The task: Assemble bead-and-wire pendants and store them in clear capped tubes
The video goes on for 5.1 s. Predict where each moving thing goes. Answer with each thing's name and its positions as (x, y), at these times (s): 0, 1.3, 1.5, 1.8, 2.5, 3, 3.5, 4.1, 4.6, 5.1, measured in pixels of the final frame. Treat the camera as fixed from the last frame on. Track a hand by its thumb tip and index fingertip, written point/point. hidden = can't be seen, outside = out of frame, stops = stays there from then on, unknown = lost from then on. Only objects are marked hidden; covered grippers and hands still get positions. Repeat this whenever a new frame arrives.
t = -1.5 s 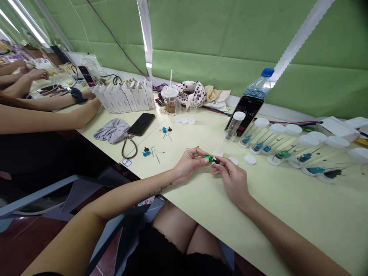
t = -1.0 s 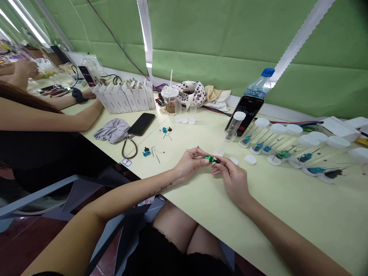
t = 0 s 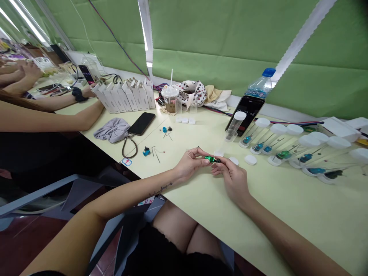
right hand: (220, 163)/(214, 158) (217, 164)/(217, 151) (215, 165)/(218, 154) (217, 165)/(217, 160) (218, 164)/(215, 161) (218, 164)/(215, 162) (220, 163)/(215, 163) (217, 164)/(217, 157) (218, 164)/(218, 160) (219, 165)/(217, 161)

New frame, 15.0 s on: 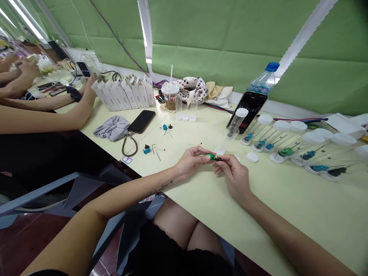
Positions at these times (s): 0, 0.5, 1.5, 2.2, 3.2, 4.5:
right hand: (220, 161)/(217, 161) (216, 163)/(219, 154) (220, 161)/(217, 158) (218, 162)/(219, 157) (220, 161)/(217, 158) (220, 159)/(214, 157)

